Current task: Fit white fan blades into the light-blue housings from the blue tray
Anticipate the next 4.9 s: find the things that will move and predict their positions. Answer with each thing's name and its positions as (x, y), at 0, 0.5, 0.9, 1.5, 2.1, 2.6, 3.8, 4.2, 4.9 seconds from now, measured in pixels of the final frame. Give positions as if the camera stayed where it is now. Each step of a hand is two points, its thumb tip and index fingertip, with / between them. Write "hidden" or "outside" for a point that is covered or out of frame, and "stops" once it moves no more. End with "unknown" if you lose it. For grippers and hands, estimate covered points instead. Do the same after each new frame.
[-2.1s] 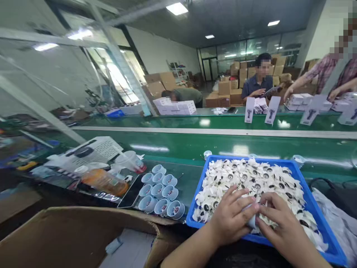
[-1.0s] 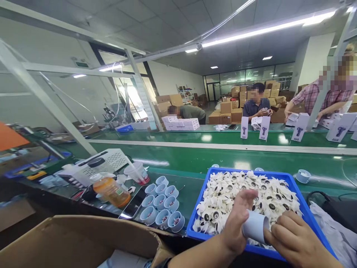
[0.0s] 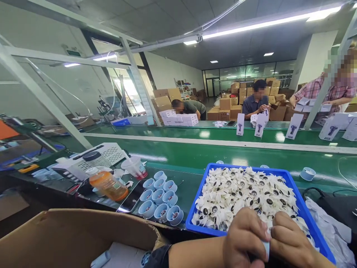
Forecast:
light-blue housing: (266, 244) (253, 212) (252, 223) (226, 185) (201, 167) (190, 158) (229, 206) (230, 212) (229, 212)
white fan blade: hidden (257, 208) (256, 218) (231, 181) (199, 178) (184, 177) stops
left hand: outside/(262, 255) (253, 222)/(254, 199) (249, 232)/(256, 209) (233, 194)/(225, 175) unknown
right hand: (272, 250)/(261, 253) (263, 224)/(251, 224) (260, 241)/(252, 221) (269, 237)/(263, 229) (279, 253)/(270, 243) (275, 254)/(266, 247) (244, 173)/(247, 170) (242, 171)/(247, 167) (242, 208)/(235, 204)

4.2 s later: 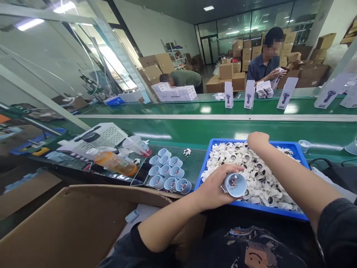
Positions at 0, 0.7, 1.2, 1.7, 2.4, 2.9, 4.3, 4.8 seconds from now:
light-blue housing: (235, 185) (234, 184) (236, 188) (236, 187) (235, 188) (237, 189) (153, 128) (178, 130)
white fan blade: hidden (239, 183) (238, 187) (238, 188) (239, 189) (240, 191) hidden hidden
left hand: (244, 200)/(238, 176) (245, 198)/(242, 176) (245, 197)/(241, 178) (246, 196)/(241, 177) (245, 202)/(240, 178) (247, 205)/(242, 181) (164, 136)/(141, 121) (179, 132)/(171, 118)
right hand: (246, 144)/(252, 141) (249, 182)/(241, 179) (239, 189)/(239, 193) (239, 199)/(237, 184) (241, 202)/(236, 186) (239, 203)/(235, 189) (268, 189)/(261, 184) (277, 193)/(271, 182)

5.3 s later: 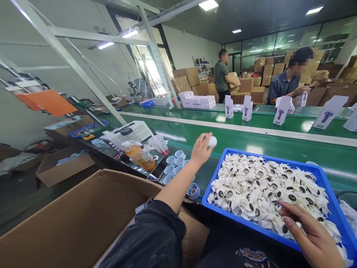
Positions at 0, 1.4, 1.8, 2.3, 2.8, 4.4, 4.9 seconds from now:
light-blue housing: (211, 141) (195, 133) (215, 163) (226, 179) (228, 182) (277, 198) (277, 198)
light-blue housing: (193, 191) (193, 191) (193, 191) (193, 191) (193, 191) (193, 191) (203, 172)
left hand: (214, 151)/(215, 145) (202, 135)/(195, 125) (203, 159)/(218, 150) (214, 175)/(235, 164) (225, 210)/(232, 163) (190, 197)/(195, 186) (197, 177)/(195, 176)
right hand: (285, 215)/(277, 203) (277, 227)/(269, 219) (272, 227)/(265, 218) (274, 237)/(267, 227) (279, 244)/(270, 233) unknown

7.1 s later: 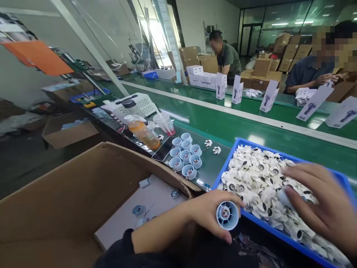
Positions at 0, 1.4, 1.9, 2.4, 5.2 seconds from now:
light-blue housing: (227, 215) (214, 175) (215, 177) (221, 183) (271, 145)
light-blue housing: (195, 161) (195, 161) (195, 161) (195, 161) (315, 253)
white fan blade: (216, 150) hidden (212, 176) (221, 183) hidden
left hand: (232, 260)/(246, 211) (221, 186)/(215, 165) (220, 181)/(219, 167) (228, 185)/(226, 174) outside/(336, 251)
right hand: (262, 171)/(261, 159) (216, 148)/(220, 145) (217, 176)/(211, 174) (224, 188)/(225, 187) unknown

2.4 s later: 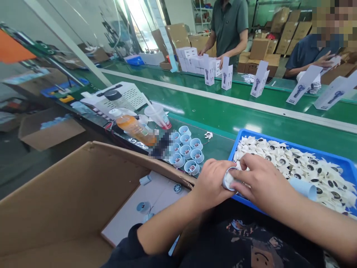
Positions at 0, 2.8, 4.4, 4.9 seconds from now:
light-blue housing: (230, 179) (279, 136) stops
light-blue housing: (197, 156) (343, 248) (236, 205) (221, 186)
left hand: (239, 181)/(236, 169) outside/(356, 242) (249, 235)/(251, 198) unknown

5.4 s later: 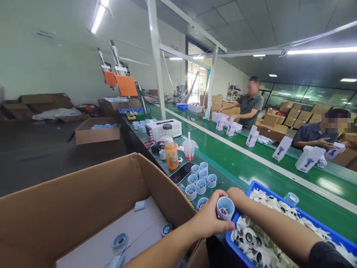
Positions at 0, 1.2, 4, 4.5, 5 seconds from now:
light-blue housing: (225, 208) (286, 263) (270, 189) stops
light-blue housing: (211, 180) (211, 180) (211, 180) (215, 178) outside
left hand: (237, 232)/(228, 200) outside/(313, 257) (194, 194)/(194, 189) (214, 183)/(216, 172) outside
right hand: (224, 200)/(227, 197) outside/(296, 262) unknown

